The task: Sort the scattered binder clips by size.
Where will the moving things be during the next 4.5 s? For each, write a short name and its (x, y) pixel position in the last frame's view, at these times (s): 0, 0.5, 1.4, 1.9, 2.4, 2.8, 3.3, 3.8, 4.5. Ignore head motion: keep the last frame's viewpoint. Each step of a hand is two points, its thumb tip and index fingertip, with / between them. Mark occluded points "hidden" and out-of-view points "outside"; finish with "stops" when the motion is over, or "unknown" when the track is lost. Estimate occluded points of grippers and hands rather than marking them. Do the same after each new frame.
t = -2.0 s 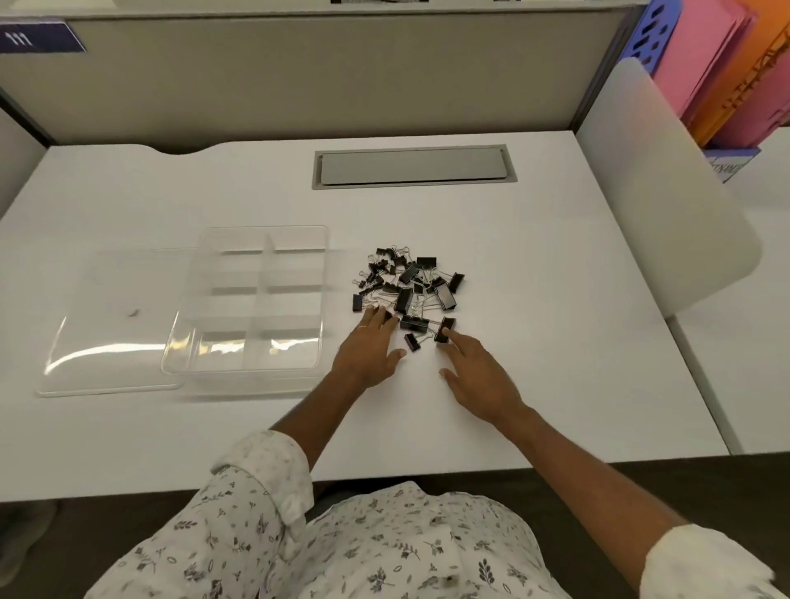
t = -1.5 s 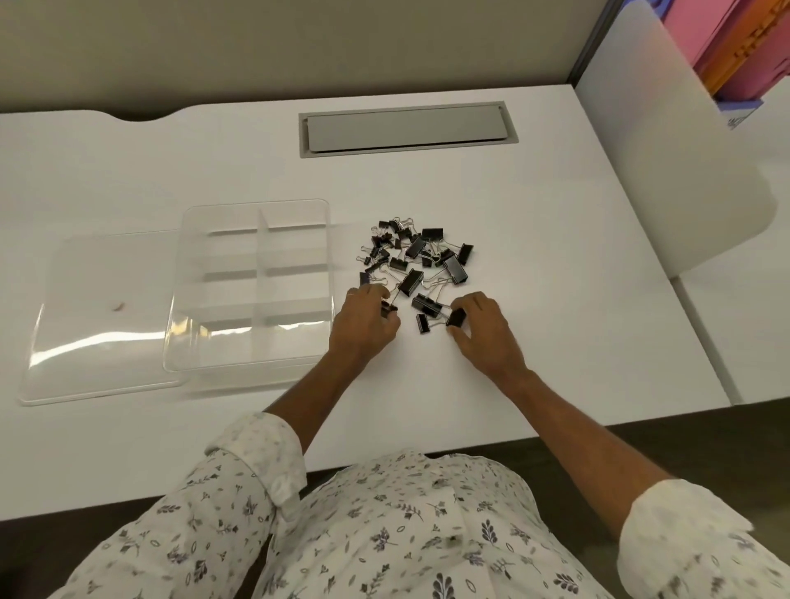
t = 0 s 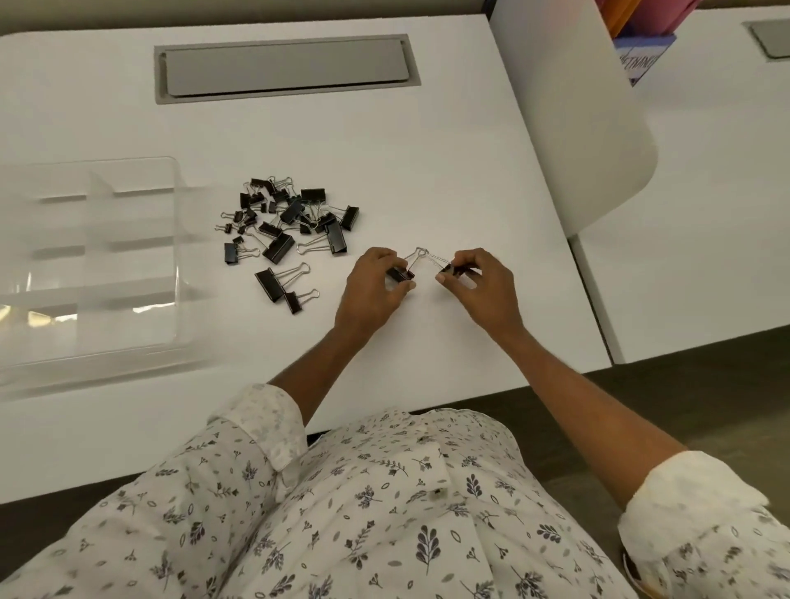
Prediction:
large black binder clip: (454, 269) (446, 278) (438, 283) stops
large black binder clip: (270, 285) (270, 285) (258, 286) (248, 279) (345, 244) (388, 242) stops
large black binder clip: (336, 238) (336, 238) (330, 240) (337, 260) (432, 230) (464, 236) (442, 237) stops
large black binder clip: (279, 248) (279, 248) (279, 248) (279, 248) (279, 248) (279, 248) (279, 248) (279, 248) (259, 254)
medium black binder clip: (349, 219) (349, 219) (349, 219) (349, 219) (349, 219) (349, 219) (349, 219) (349, 219) (312, 239)
left hand: (411, 284)/(402, 264) (406, 295)/(394, 260) (271, 299)/(256, 275) (259, 295)/(249, 269) (350, 261)/(346, 236) (378, 257)/(384, 231) (366, 258)/(381, 219) (311, 256)/(311, 231) (274, 254)/(261, 241)
right hand: (443, 279)/(457, 268) (435, 290)/(445, 266) (340, 280)/(333, 253) (339, 277)/(335, 255) (442, 245)/(436, 216) (467, 242)/(456, 224) (469, 246)/(434, 227) (393, 235)/(375, 213) (318, 251)/(309, 230)

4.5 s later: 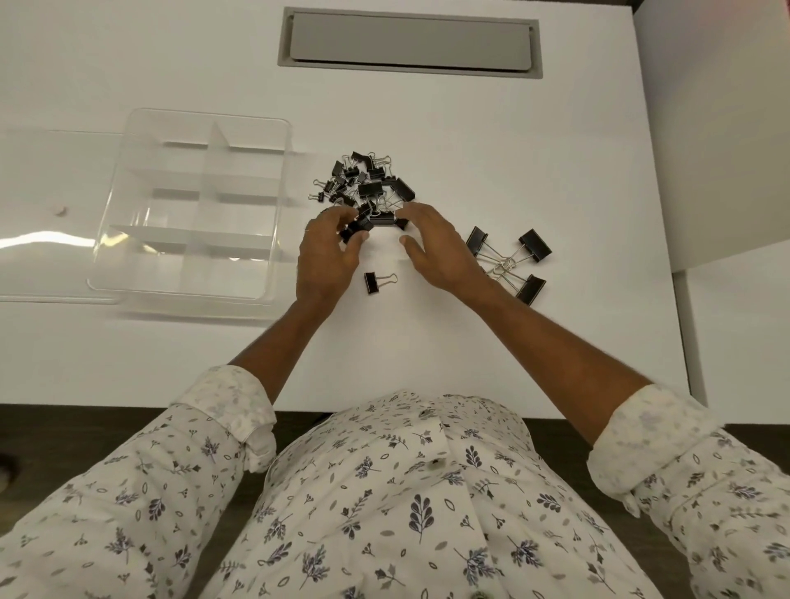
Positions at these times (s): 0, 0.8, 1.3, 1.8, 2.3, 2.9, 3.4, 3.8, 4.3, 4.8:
large black binder clip: (351, 230) (508, 251) (540, 284) stops
medium black binder clip: (401, 224) (406, 217) (406, 217) (406, 217) (406, 217) (405, 214) (401, 252) (415, 281) (430, 299) (411, 306)
medium black binder clip: (383, 219) (383, 219) (383, 219) (383, 219) (383, 219) (383, 219) (383, 219) (360, 239) (371, 276) (370, 311)
small black binder clip: (372, 283) (372, 283) (372, 283) (372, 283) (372, 283) (361, 292) (340, 265) (337, 259) (332, 252) (332, 252)
left hand: (365, 233)/(356, 217) (440, 265)/(436, 243) (484, 296)/(487, 276) (470, 296)/(474, 270) (392, 291)/(387, 264) (375, 307)/(359, 274) (350, 271)/(345, 258) (373, 249)/(359, 225) (381, 290)/(372, 266) (382, 327)/(363, 287)
right hand: (407, 237)/(402, 215) (520, 248)/(520, 232) (556, 283)/(564, 270) (554, 271)/(560, 272) (489, 278)/(489, 274) (407, 258)/(406, 224) (390, 262)/(401, 251) (404, 299)/(417, 274) (416, 308)/(434, 298) (399, 318)/(416, 301)

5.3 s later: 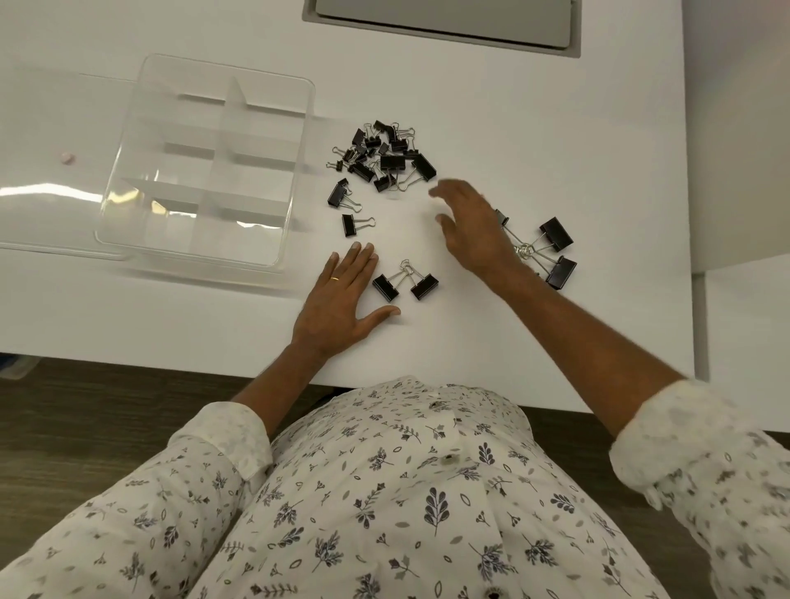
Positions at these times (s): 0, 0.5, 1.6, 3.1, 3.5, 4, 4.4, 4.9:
medium black binder clip: (423, 167) (442, 184) (433, 241) stops
medium black binder clip: (393, 162) (393, 162) (393, 162) hidden (385, 160) (388, 185) (400, 237) (403, 256)
right hand: (447, 216)/(436, 189) (438, 199)/(444, 191) (429, 217)/(425, 201) (398, 154)/(386, 141) (416, 174)/(375, 147) (421, 193)/(386, 181) (428, 247)/(386, 238) (425, 253)/(416, 232)

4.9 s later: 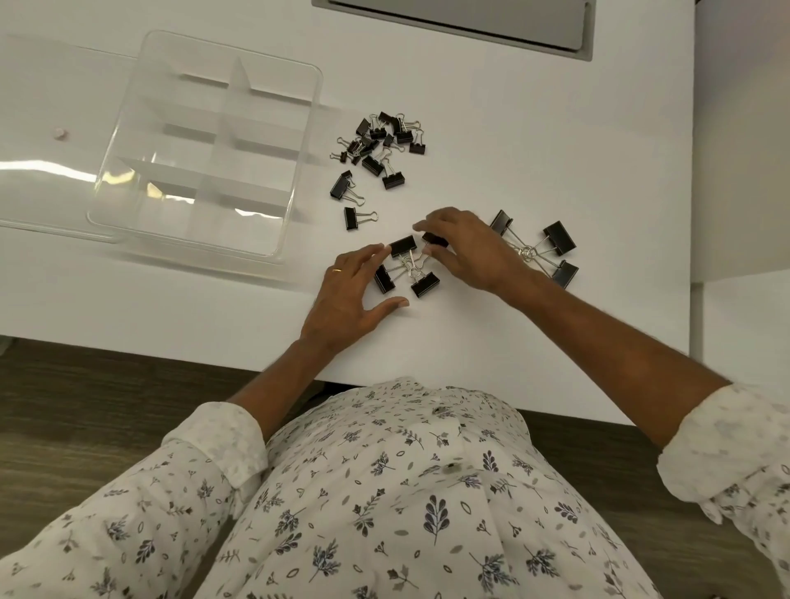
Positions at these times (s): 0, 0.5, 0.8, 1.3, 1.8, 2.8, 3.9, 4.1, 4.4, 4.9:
medium black binder clip: (436, 238) (437, 255) stops
small black binder clip: (351, 219) (351, 219) (351, 219) (383, 221) (442, 207) (503, 174) stops
small black binder clip: (341, 186) (341, 186) (341, 186) (351, 209) (360, 212) (471, 161) stops
small black binder clip: (373, 166) (373, 166) (373, 166) (373, 166) (373, 166) (373, 166) (381, 176) (434, 176) (475, 145) (476, 142)
small black binder clip: (394, 180) (394, 180) (394, 180) (394, 180) (394, 180) (394, 180) (449, 182) (507, 164) (523, 155) (519, 157)
left hand: (401, 298)/(384, 249) (399, 290)/(395, 264) (338, 229)/(338, 198) (349, 223)/(354, 207) (367, 216)/(362, 200) (463, 170)/(460, 142) (393, 182)/(390, 165) (442, 185)/(442, 158) (472, 155)/(484, 125) (462, 145)/(489, 121)
right hand: (427, 251)/(419, 230) (431, 259)/(427, 237) (400, 227)/(383, 207) (392, 226)/(396, 220) (429, 209)/(436, 205) (496, 182)/(493, 160) (446, 189)/(449, 171) (500, 176)/(506, 156) (519, 171)/(518, 149) (524, 175)/(512, 153)

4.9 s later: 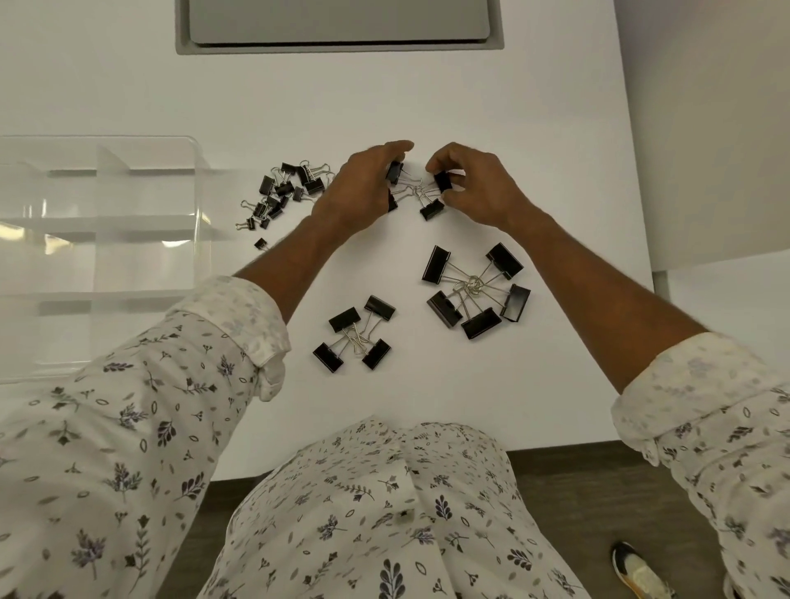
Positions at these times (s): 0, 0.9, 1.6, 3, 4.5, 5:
tiny black binder clip: (330, 196) (330, 196) (349, 229) (370, 255) (360, 277) (360, 277)
tiny black binder clip: hidden hidden hidden (285, 219) (322, 287) (322, 287)
tiny black binder clip: hidden hidden hidden (292, 200) (319, 212) (335, 238)
left hand: (378, 181)/(402, 147) (336, 243)/(337, 215) (308, 207)/(307, 182) (294, 229)/(282, 195) (285, 289)/(266, 253) (285, 289)/(266, 253)
right hand: (453, 199)/(435, 177) (402, 210)/(382, 196) (357, 247)/(349, 231) (369, 267)/(366, 249) (340, 214)/(316, 202) (329, 248)/(336, 237)

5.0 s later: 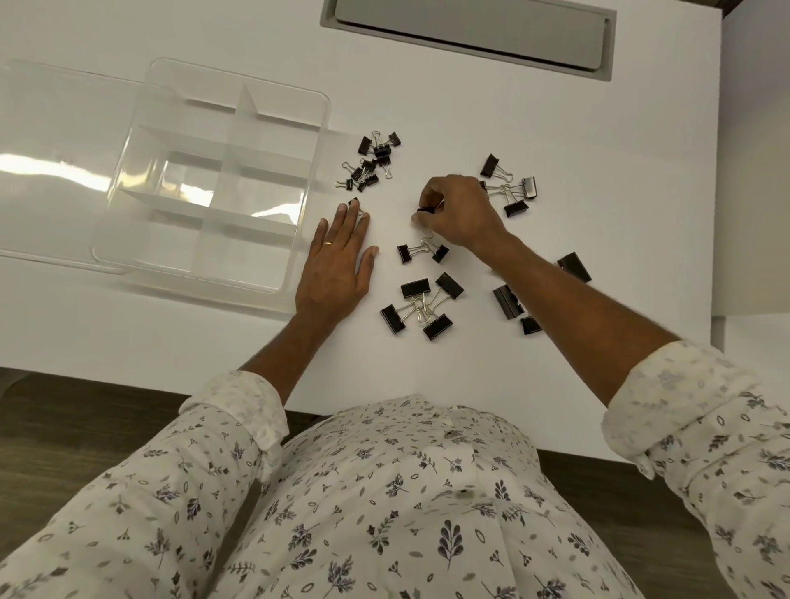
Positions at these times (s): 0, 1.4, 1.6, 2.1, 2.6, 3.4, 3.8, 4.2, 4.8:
tiny black binder clip: (364, 146) (369, 150) (370, 151) (393, 139) (437, 204) (449, 228) stops
tiny black binder clip: (383, 151) (383, 151) (383, 151) (383, 151) (383, 151) (383, 151) (383, 151) (398, 166) (463, 231)
right hand: (416, 220)/(425, 212) (376, 151)/(370, 146) (376, 155)/(367, 149) (399, 156)/(403, 142) (443, 216)/(450, 208) (458, 202)/(451, 194) (422, 181)/(402, 155) (408, 177)/(405, 169) (457, 242)/(461, 226)

